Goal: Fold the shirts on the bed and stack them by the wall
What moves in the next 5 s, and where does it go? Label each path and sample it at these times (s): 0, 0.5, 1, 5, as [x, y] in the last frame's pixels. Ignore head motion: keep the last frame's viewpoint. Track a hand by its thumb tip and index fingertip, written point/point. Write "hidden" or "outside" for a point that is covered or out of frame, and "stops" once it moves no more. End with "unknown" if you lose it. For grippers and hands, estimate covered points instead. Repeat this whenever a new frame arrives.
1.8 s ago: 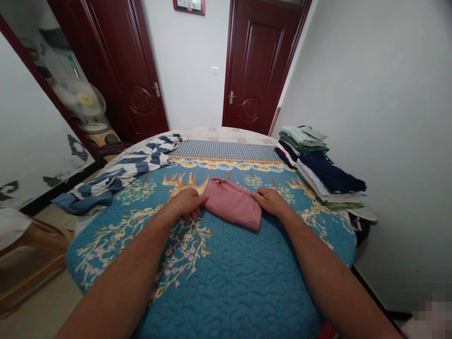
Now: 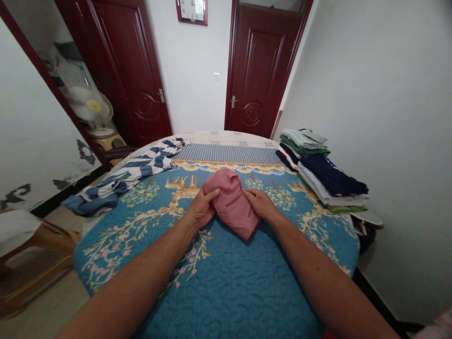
pink shirt: [230, 202] [232, 206] [254, 205] [332, 172]
blue and white striped shirt: [130, 174] [130, 174] [130, 174] [136, 166]
left hand: [223, 190]/[219, 181] [222, 189]/[222, 180] [223, 192]/[219, 185] [128, 186]/[117, 183]
right hand: [244, 192]/[240, 198] [241, 198]/[235, 195] [261, 190]/[255, 185] [272, 193]/[269, 189]

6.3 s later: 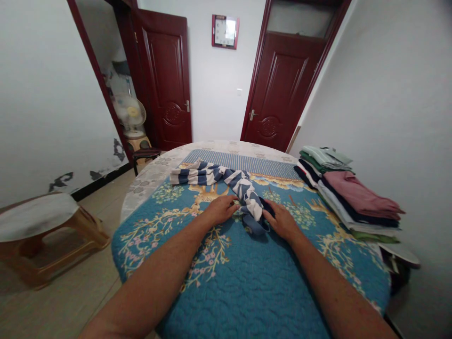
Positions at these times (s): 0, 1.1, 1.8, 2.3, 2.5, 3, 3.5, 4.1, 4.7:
left hand: [239, 205]/[240, 200] [240, 211]/[237, 212] [235, 203]/[232, 209] [233, 212]/[229, 216] [235, 218]/[230, 223] [246, 207]/[244, 208] [255, 225]/[260, 208] [242, 197]/[241, 194] [267, 224]/[267, 220]
right hand: [265, 210]/[263, 200] [281, 202]/[276, 198] [258, 210]/[257, 210] [291, 194]/[290, 193] [294, 194]/[292, 192] [275, 205]/[272, 194] [279, 204]/[264, 188] [266, 204]/[264, 197] [269, 201]/[269, 198]

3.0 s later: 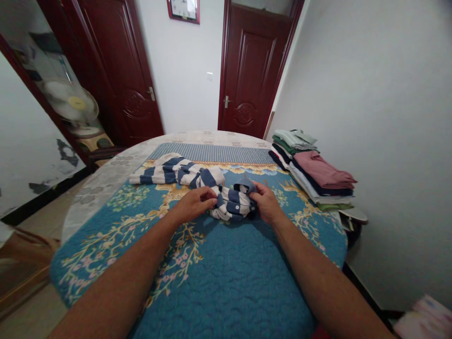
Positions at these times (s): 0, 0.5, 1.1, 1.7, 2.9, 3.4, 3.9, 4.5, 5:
blue and white striped shirt: [205, 183] [200, 180] [200, 179] [202, 182] [196, 178] [166, 177] [139, 176] [203, 181] [196, 191]
left hand: [217, 201]/[216, 202] [230, 217]/[234, 199] [213, 191]/[213, 187] [239, 215]/[239, 212] [180, 168]/[187, 170] unknown
right hand: [247, 194]/[244, 183] [248, 193]/[233, 179] [239, 194]/[238, 187] [242, 191]/[242, 188] [243, 197]/[241, 189] [216, 199]/[215, 191] unknown

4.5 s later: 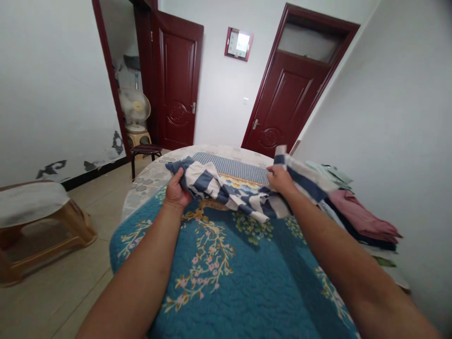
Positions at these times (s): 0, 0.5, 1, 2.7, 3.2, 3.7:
blue and white striped shirt: [240, 195] [234, 203] [229, 199] [245, 206] [243, 207] [249, 207]
left hand: [185, 167]/[189, 162] [186, 167]/[188, 164] [179, 171]/[181, 163] [176, 175]/[174, 176] [168, 175]/[172, 171] [201, 192]/[201, 187]
right hand: [269, 175]/[265, 169] [240, 227]/[239, 224] [262, 185]/[263, 174] [320, 214]/[322, 213] [320, 217]/[317, 215] [311, 215]/[309, 217]

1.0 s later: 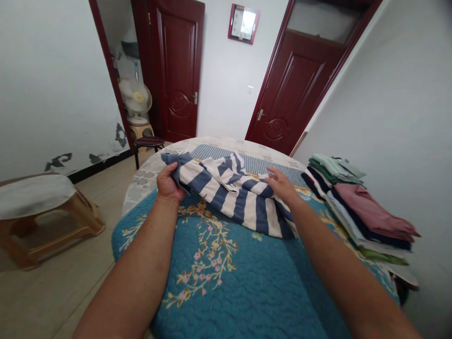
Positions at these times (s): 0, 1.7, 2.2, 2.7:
blue and white striped shirt: [232, 193] [249, 200] [247, 200] [253, 200]
left hand: [178, 163]/[181, 155] [176, 167]/[174, 168] [168, 167]/[172, 162] [203, 185]/[203, 180]
right hand: [267, 178]/[269, 166] [328, 208]/[330, 207] [328, 212]/[325, 209] [319, 209]/[316, 211]

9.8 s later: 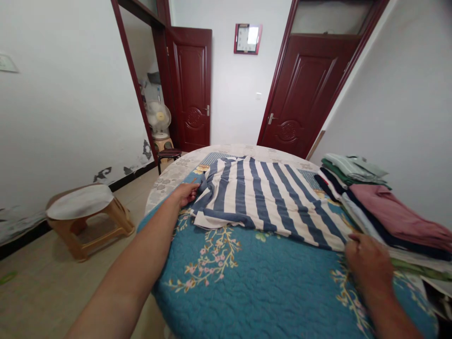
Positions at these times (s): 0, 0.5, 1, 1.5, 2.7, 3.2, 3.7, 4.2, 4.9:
blue and white striped shirt: [263, 197] [255, 198] [257, 198] [256, 198] [258, 207] stops
left hand: [204, 185]/[198, 187] [192, 178]/[191, 172] [197, 185]/[188, 181] [191, 188]/[186, 178] [206, 273]/[196, 278] [193, 203]/[190, 209] [195, 187]/[189, 181] [197, 185]/[192, 186] [191, 178]/[187, 176]
right hand: [352, 242]/[348, 237] [323, 241]/[322, 238] [322, 240]/[322, 239] [320, 240]/[321, 238] [319, 245]/[316, 245] [307, 246]/[304, 245] [308, 244]/[305, 245] [253, 209]/[249, 211] [244, 214]/[239, 215]

